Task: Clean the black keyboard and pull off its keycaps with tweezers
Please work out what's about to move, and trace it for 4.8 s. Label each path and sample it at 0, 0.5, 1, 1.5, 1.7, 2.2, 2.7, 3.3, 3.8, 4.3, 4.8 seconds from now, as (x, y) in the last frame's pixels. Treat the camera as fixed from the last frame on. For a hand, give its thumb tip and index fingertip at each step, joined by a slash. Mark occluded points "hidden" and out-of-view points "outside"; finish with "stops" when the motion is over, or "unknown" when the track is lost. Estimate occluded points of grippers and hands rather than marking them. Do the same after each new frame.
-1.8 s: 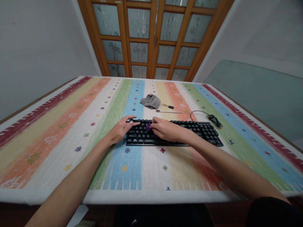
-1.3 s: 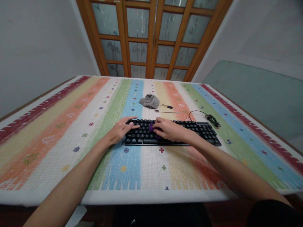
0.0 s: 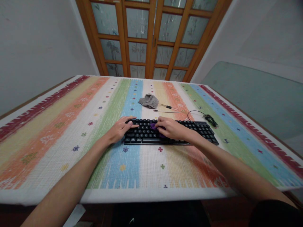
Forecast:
purple cleaning putty: (154, 127) (157, 127) (161, 126) (165, 126) (168, 124) (171, 126) (176, 127) (181, 127) (190, 121) (193, 123) (194, 125)
left hand: (131, 122)/(138, 128) (131, 123)/(138, 128) (132, 123)/(138, 127) (128, 120)/(130, 120) (127, 120)/(127, 123) stops
right hand: (158, 128)/(154, 130) (162, 127)/(157, 129) (165, 127)/(161, 129) (170, 126)/(166, 129) (172, 126)/(168, 128) (175, 128)/(171, 130) (179, 128)/(175, 129) (185, 128)/(180, 130) (194, 123)/(189, 124) (195, 126)/(190, 127) (196, 127)/(192, 128)

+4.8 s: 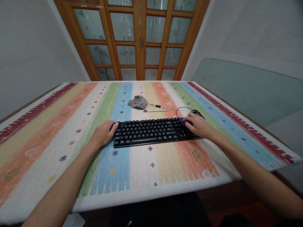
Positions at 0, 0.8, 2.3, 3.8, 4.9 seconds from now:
purple cleaning putty: (182, 121) (187, 122) (200, 124) (192, 125) (167, 127)
right hand: (184, 123)/(181, 125) (190, 125)/(186, 125) (201, 125)/(197, 126) (193, 127)/(191, 128) (171, 130)/(167, 132)

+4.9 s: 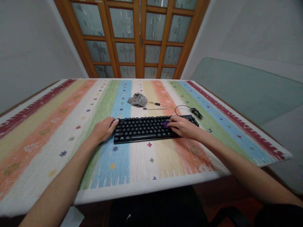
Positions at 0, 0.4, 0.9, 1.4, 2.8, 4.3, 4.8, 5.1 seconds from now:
purple cleaning putty: (166, 124) (170, 121) (161, 125) (157, 126) (146, 122) (139, 128) (135, 127) (128, 123)
right hand: (170, 127)/(166, 129) (174, 123)/(170, 125) (167, 127)/(163, 129) (162, 127)/(159, 129) (151, 125)/(148, 126) (143, 129)/(142, 131) (138, 130)/(137, 131) (133, 126)/(132, 128)

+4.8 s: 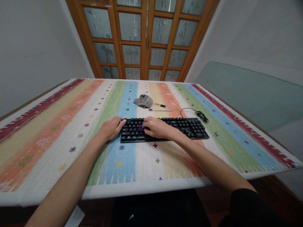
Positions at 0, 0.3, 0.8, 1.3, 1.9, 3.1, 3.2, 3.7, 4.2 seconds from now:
purple cleaning putty: (141, 127) (134, 123) (133, 125) (129, 125) (123, 126) (126, 133) (126, 133) (131, 130) (130, 131)
right hand: (144, 130)/(143, 132) (139, 126)/(138, 128) (137, 127)/(136, 128) (134, 127)/(133, 129) (128, 127)/(126, 129) (131, 133)/(129, 136) (132, 132)/(130, 135) (136, 132)/(133, 134) (136, 132)/(133, 134)

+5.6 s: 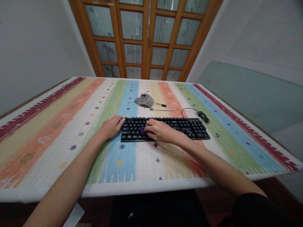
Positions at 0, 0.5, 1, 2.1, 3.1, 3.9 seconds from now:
purple cleaning putty: (143, 131) (148, 130) (154, 129) (162, 130) (169, 129) (180, 131)
right hand: (147, 132)/(146, 134) (152, 133)/(151, 134) (157, 131)/(155, 133) (164, 131)/(164, 133) (171, 129)/(169, 130) (182, 131)/(180, 133)

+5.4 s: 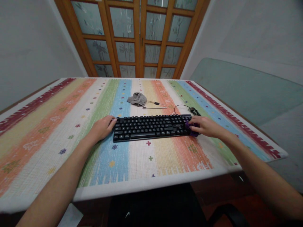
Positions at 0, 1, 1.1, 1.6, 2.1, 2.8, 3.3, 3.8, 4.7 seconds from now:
purple cleaning putty: (189, 127) (198, 128) (200, 130) (201, 131) (200, 133) (194, 135) (188, 135) (182, 133) (176, 133)
right hand: (190, 126)/(188, 127) (197, 125)/(196, 126) (197, 126)/(196, 127) (200, 127)/(198, 129) (199, 132)/(196, 132) (192, 131)/(192, 133) (187, 131)/(184, 132) (183, 130)/(181, 132) (176, 132)/(173, 132)

